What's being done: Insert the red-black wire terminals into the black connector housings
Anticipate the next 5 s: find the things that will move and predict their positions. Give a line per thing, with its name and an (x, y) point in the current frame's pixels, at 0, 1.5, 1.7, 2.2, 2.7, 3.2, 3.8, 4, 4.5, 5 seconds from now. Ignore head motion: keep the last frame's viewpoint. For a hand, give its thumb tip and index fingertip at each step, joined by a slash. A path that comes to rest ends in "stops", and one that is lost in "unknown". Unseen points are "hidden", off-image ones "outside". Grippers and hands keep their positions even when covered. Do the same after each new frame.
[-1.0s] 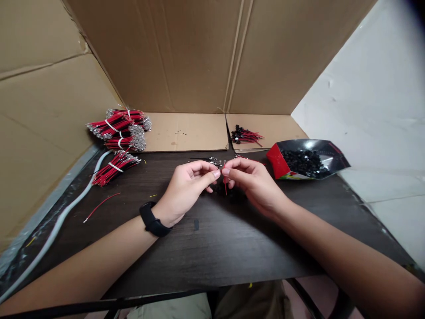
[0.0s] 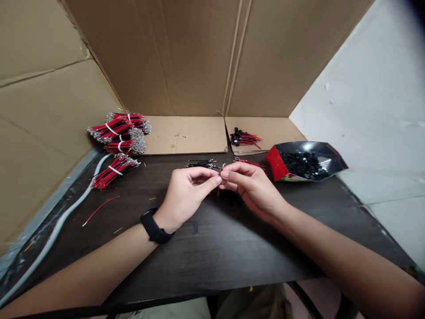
red wire with metal terminal: (220, 183) (221, 183) (222, 181) (246, 159) (233, 172) (227, 182) (228, 181) stops
black wire with metal terminal: (219, 181) (220, 183) (220, 183) (246, 160) (233, 174) (226, 183) (227, 182) stops
small black connector housing: hidden hidden hidden (215, 190) (209, 167) (212, 167) (214, 169) (214, 168) (217, 172) (218, 173)
left hand: (224, 178)/(223, 178) (224, 180)/(226, 180) (222, 179)/(224, 179) (213, 194)/(218, 183) (214, 168)/(214, 160) (213, 165)/(218, 165) (213, 171)/(216, 166) (214, 169)/(215, 166) (220, 175)/(217, 169) (221, 176)/(219, 170)
right hand: (222, 173)/(223, 173) (220, 174)/(221, 175) (221, 175)/(220, 172) (246, 150)/(243, 152) (228, 164)/(228, 169) (222, 176)/(220, 180) stops

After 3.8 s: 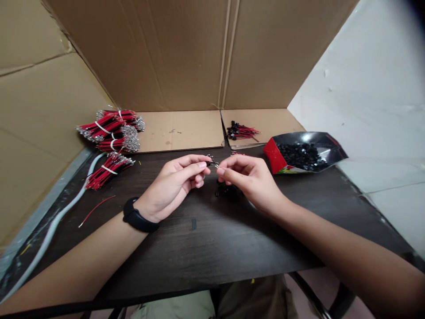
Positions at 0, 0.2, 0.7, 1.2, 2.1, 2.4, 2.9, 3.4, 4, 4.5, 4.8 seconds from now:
small black connector housing: (209, 164) (209, 163) (212, 166) (213, 168) (214, 172) (214, 172) (215, 171) (214, 175) (214, 175) (214, 175) (213, 172)
left hand: (208, 166)/(211, 160) (208, 164)/(210, 161) (215, 170)/(212, 164) (216, 171)/(214, 165) (214, 175)/(216, 169) (215, 173)/(215, 167) (216, 177)/(215, 168) (216, 178)/(216, 172) (216, 177)/(215, 172) (215, 178)/(216, 173) (215, 175)/(214, 169)

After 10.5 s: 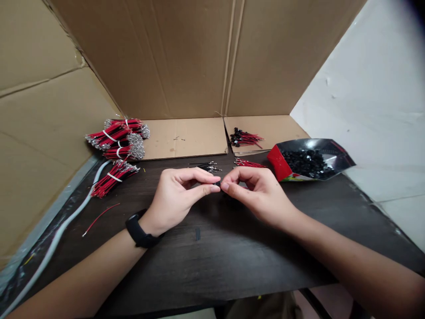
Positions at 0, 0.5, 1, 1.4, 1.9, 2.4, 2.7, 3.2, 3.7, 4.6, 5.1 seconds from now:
red wire with metal terminal: (230, 184) (225, 178) (255, 125) (248, 136) hidden hidden hidden hidden hidden hidden hidden
black wire with metal terminal: (230, 186) (225, 177) (255, 124) hidden hidden hidden hidden hidden hidden hidden hidden
small black connector housing: (218, 184) (211, 175) (244, 124) (236, 131) hidden hidden hidden hidden hidden hidden hidden
red wire with metal terminal: hidden hidden hidden hidden hidden hidden (246, 161) (241, 165) (223, 182) (229, 180) (229, 181)
black wire with metal terminal: hidden hidden hidden hidden hidden hidden (201, 170) (199, 169) (218, 180) (224, 183) (226, 184)
left hand: (219, 188)/(220, 182) (214, 181)/(213, 171) (194, 165)/(195, 162) (204, 176)/(206, 174) (221, 193)/(224, 193) (196, 168)/(201, 169) (199, 171)/(199, 174) (199, 168)/(200, 170) (226, 181)/(227, 182) (229, 184)/(228, 184) (229, 185)/(229, 184)
right hand: (221, 185)/(225, 193) (225, 179)/(225, 186) (256, 126)/(253, 126) (251, 128)/(247, 130) (248, 170)/(247, 174) (253, 164)/(252, 169) (252, 161)/(245, 163) (237, 164)/(233, 167) (225, 174)/(229, 170) (226, 175)/(230, 174) (223, 178)/(227, 177)

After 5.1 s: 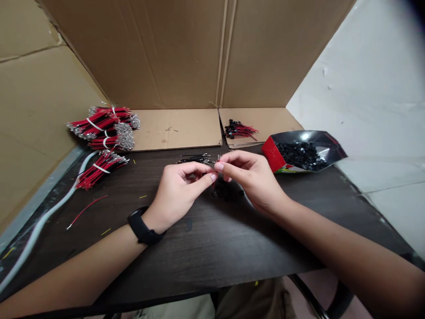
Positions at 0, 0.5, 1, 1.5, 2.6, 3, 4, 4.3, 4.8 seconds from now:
small black connector housing: hidden hidden (203, 162) (207, 161) (207, 159) (208, 163) (210, 164) (211, 166) (212, 169)
left hand: (221, 175)/(220, 175) (220, 175)/(221, 176) (204, 161)/(211, 152) (210, 162)/(213, 155) (206, 160)/(209, 156) (208, 164)/(212, 161) (212, 165)/(213, 160) (214, 166)/(214, 161) (215, 170)/(216, 164)
right hand: (214, 167)/(218, 167) (213, 167)/(218, 167) (219, 162)/(221, 165) (215, 169)/(217, 172) (215, 171)/(217, 173) (217, 171)/(215, 173) (216, 172)/(214, 174) (216, 172)/(215, 176) (218, 172)/(218, 176)

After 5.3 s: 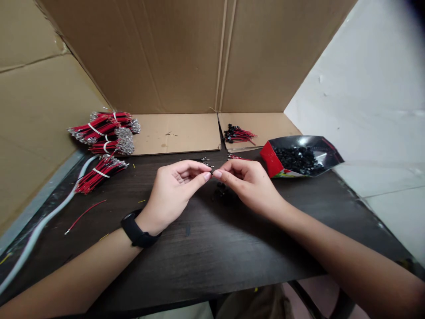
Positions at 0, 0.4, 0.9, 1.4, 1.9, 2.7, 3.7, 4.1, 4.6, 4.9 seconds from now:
red wire with metal terminal: (224, 176) (225, 177) (224, 179) (219, 173) (244, 133) hidden hidden hidden hidden hidden
black wire with metal terminal: (224, 178) (225, 178) (224, 181) (219, 172) (244, 134) hidden hidden hidden hidden hidden
small black connector housing: (211, 173) (213, 176) (211, 179) (206, 172) (231, 134) hidden hidden hidden hidden hidden
red wire with metal terminal: hidden hidden hidden hidden hidden (236, 163) (215, 177) (214, 178) (210, 180) (210, 180)
black wire with metal terminal: hidden hidden hidden hidden hidden (190, 162) (207, 178) stops
left hand: (215, 175)/(211, 171) (215, 178)/(211, 171) (213, 182)/(212, 175) (210, 176)/(208, 170) (182, 159)/(183, 157) (187, 164)/(194, 162) (214, 180)/(210, 179) (214, 181)/(213, 180) (214, 180)/(216, 180) (214, 180)/(217, 180)
right hand: (214, 173)/(220, 183) (219, 174)/(220, 182) (216, 178)/(216, 187) (217, 174)/(217, 169) (248, 133)/(246, 137) (238, 167)/(238, 173) (210, 166)/(211, 170) (210, 167)/(210, 171) (208, 170)/(206, 170) (207, 170)/(206, 170)

